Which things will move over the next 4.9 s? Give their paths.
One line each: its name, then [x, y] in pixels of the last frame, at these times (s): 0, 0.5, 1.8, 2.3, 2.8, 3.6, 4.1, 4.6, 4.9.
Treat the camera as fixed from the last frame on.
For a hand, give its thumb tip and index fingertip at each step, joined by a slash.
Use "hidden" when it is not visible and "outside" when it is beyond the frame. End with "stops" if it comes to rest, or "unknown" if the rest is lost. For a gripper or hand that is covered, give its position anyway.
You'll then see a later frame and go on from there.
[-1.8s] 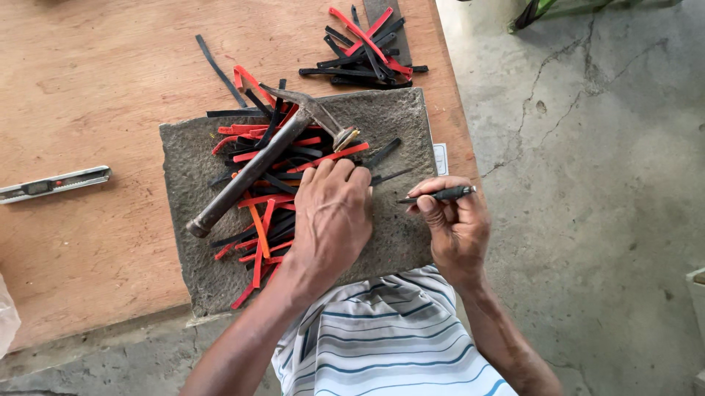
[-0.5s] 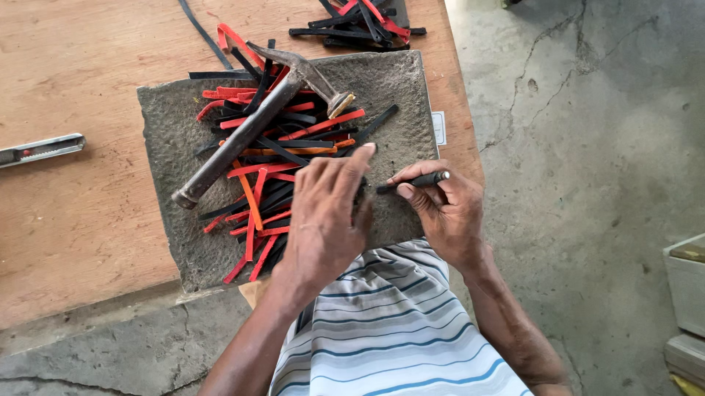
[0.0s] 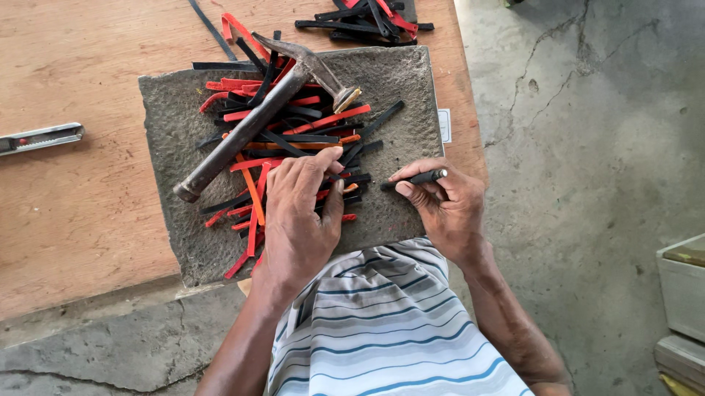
metal hammer: [260, 117] [260, 117] [318, 154] [301, 181] [320, 174] [274, 116] stops
black-handled hole punch: [419, 179] [411, 179] [401, 177] [400, 178] [411, 174] [432, 165] [435, 175] [434, 171] [414, 166]
black strip: [388, 187] [386, 187] hidden [459, 179] [462, 179] [400, 181] [423, 213] [422, 215] [436, 192]
left hand: [338, 188]/[336, 148] [293, 146]/[276, 107] [313, 168]/[371, 112] [316, 173]/[376, 145] [322, 184]/[406, 137] [339, 152]/[337, 129] [392, 197]/[398, 190] [398, 197]/[397, 180] [300, 146]/[272, 112]
right hand: [400, 184]/[403, 175] [391, 187]/[396, 181] [384, 187]/[386, 179] [382, 188]/[386, 179] [383, 189]/[390, 179] [403, 176]/[409, 170] [411, 184]/[413, 172] [409, 176]/[410, 167] [398, 174]/[399, 164]

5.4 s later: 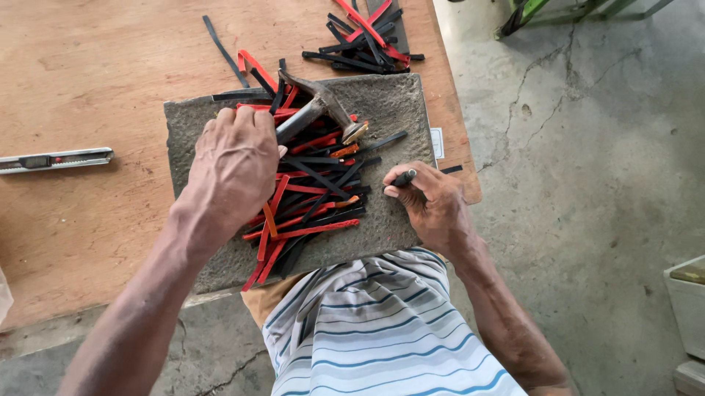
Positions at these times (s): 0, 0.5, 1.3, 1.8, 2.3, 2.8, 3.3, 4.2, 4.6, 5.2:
metal hammer: [278, 135] [292, 109] [305, 136] [290, 133] stops
black-handled hole punch: [402, 179] [399, 178] [412, 177] [432, 170] [434, 174] [442, 180] [494, 161] [463, 181] [422, 181] [412, 185]
black strip: [447, 171] [446, 169] [448, 168] [419, 232] [429, 225] [400, 234] [410, 191] [407, 191] [387, 192] [383, 192]
left hand: [273, 147]/[261, 135] [283, 136]/[276, 82] [300, 154]/[300, 119] [396, 192]/[401, 180] [392, 186]/[398, 182] [396, 186]/[402, 190] [415, 200]/[415, 185] [394, 199]/[400, 148] [359, 195]/[359, 143] [296, 171]/[284, 128]
right hand: [388, 188]/[390, 179] [387, 186]/[387, 182] [394, 185]/[395, 179] [405, 182]/[411, 169] [408, 180]/[416, 171] [413, 193]/[421, 181] [462, 169]/[469, 160] [439, 186]/[445, 178] [403, 186]/[408, 177] [391, 190]/[399, 181]

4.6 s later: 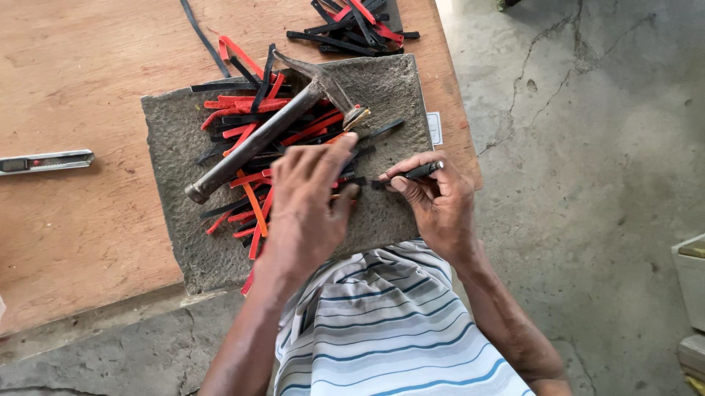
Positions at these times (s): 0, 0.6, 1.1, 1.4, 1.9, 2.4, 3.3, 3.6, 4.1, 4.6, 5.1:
metal hammer: [273, 125] [273, 125] [271, 125] [273, 121] [286, 135] [263, 97] [273, 143] stops
black-handled hole punch: [416, 173] [406, 178] [396, 177] [395, 178] [390, 179] [389, 178] [391, 177] [419, 163] [410, 175] [437, 156] [451, 180]
black strip: [380, 185] [379, 186] [374, 184] [374, 184] hidden hidden hidden hidden hidden [405, 188] [381, 93]
left hand: [350, 190]/[347, 135] [281, 167]/[265, 122] [284, 146]/[261, 123] [279, 127]/[259, 124] [288, 156]/[279, 115] [286, 145]/[331, 96] [298, 135]/[294, 102] [379, 201]/[373, 175] [390, 188]/[387, 182] [399, 192]/[397, 179] [364, 108]/[357, 87]
right hand: [396, 179]/[402, 169] [384, 183]/[392, 173] [377, 183]/[381, 176] [378, 184]/[381, 176] [377, 185]/[376, 172] [375, 188]/[376, 180] [380, 189]/[381, 181] [397, 177]/[400, 160] [384, 185]/[401, 173] [413, 167]/[423, 159] [431, 186]/[438, 178]

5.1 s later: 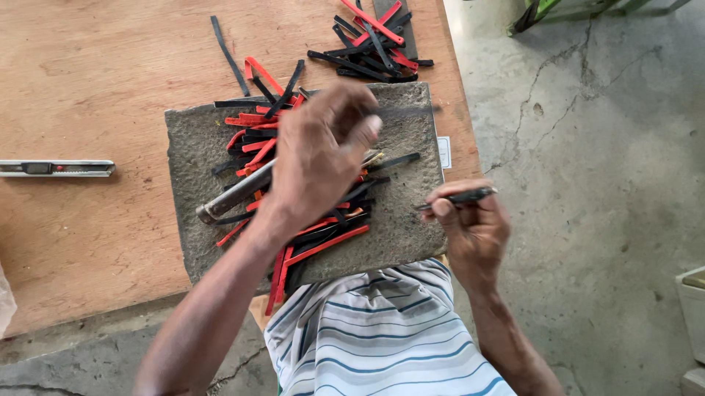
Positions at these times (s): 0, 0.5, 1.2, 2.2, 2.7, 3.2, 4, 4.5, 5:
black-handled hole punch: [460, 198] [448, 195] [491, 188] [425, 187] [449, 176] [458, 184] stops
black strip: [394, 112] [367, 74] stops
red strip: [328, 244] [344, 234] [399, 197] [378, 209] [400, 202] [410, 208] [403, 194] [404, 198] [411, 199]
left hand: [381, 128]/[375, 107] [337, 239]/[334, 235] [392, 231]/[398, 205] [338, 220]/[332, 171] [376, 226]/[388, 198] [396, 206]/[397, 189] [390, 214]/[390, 192] [390, 215]/[384, 177] [401, 212]/[398, 184]
right hand: [440, 204]/[447, 196] [427, 201]/[436, 194] [467, 195]/[475, 185] [404, 197]/[406, 192] [429, 184]/[435, 183] [438, 188]/[442, 184] stops

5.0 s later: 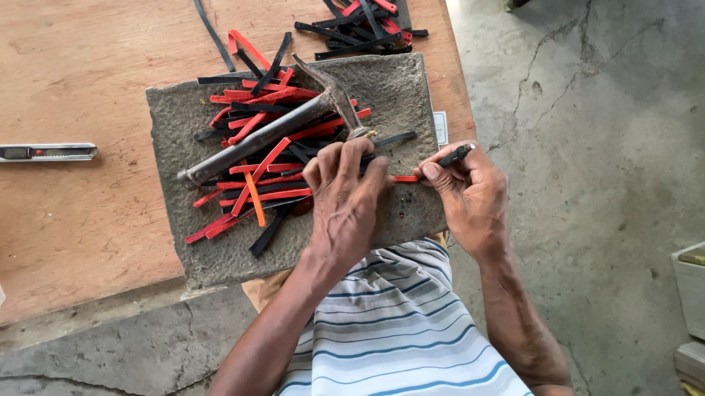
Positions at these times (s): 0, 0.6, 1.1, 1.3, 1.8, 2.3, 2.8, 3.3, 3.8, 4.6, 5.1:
metal hammer: [278, 126] [278, 126] [278, 126] [278, 126] [278, 126] [278, 126] [273, 130] [265, 116] [295, 188] [235, 124] [287, 160]
black-handled hole punch: [449, 158] [448, 162] [428, 168] [423, 172] [411, 176] [408, 179] [399, 180] [393, 185] stops
red strip: [399, 178] [396, 182] [392, 189] [392, 186] [380, 189] [377, 190] [374, 189] [413, 183] [444, 176] [448, 177] [453, 178]
left hand: [392, 195]/[388, 165] [390, 191]/[384, 176] [379, 194]/[378, 177] [381, 198]/[381, 180] [319, 171]/[316, 159] [315, 172]/[311, 160] [298, 135]/[280, 115] [308, 106]/[281, 103] [325, 192]/[353, 154] [247, 154]/[262, 129] [346, 195]/[357, 151]
right hand: [427, 165]/[433, 163] [423, 168]/[431, 165] [406, 176]/[412, 168] [404, 180]/[408, 171] [392, 185]/[396, 175] [388, 188]/[391, 178] [380, 188]/[382, 181] [376, 192]/[377, 181] stops

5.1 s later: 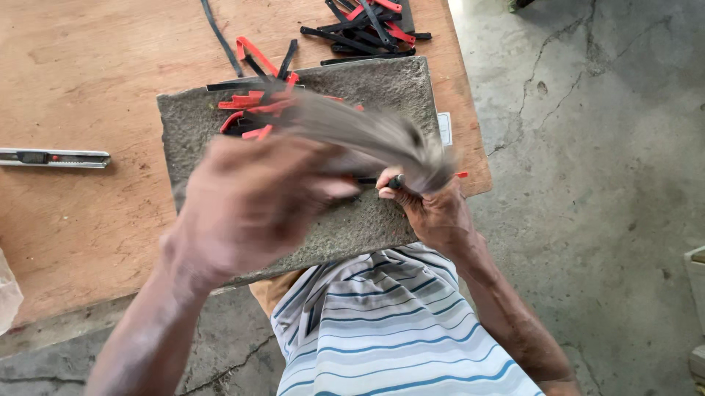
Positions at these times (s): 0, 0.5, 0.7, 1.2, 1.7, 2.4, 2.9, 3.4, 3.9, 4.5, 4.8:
metal hammer: [297, 160] [289, 149] [282, 130] stops
black-handled hole punch: [395, 183] [413, 170] [428, 171] [448, 172] [510, 165] [471, 170] [428, 174] [417, 173] [409, 175] [399, 183] [417, 177]
red strip: [460, 175] [386, 186] [393, 185] [402, 195] [410, 176] [404, 186] [388, 188] [383, 188] [379, 191] [411, 179] [406, 182]
left hand: [358, 191]/[368, 148] [338, 130]/[322, 94] [388, 196]/[382, 168] [408, 199]/[412, 196] [408, 191]/[412, 182] [385, 199]/[395, 150] [371, 197]/[370, 145] [374, 203]/[376, 153] [345, 190]/[350, 159] [348, 186]/[353, 171] [383, 197]/[391, 177]
right hand: [381, 193]/[383, 183] [393, 182]/[393, 172] [404, 184]/[408, 171] [419, 182]/[435, 175] [488, 176]/[488, 159] [448, 176]/[454, 165] [409, 183]/[411, 173] [398, 181]/[401, 172] [391, 184]/[394, 175] [385, 194]/[385, 182] [400, 184]/[402, 172]

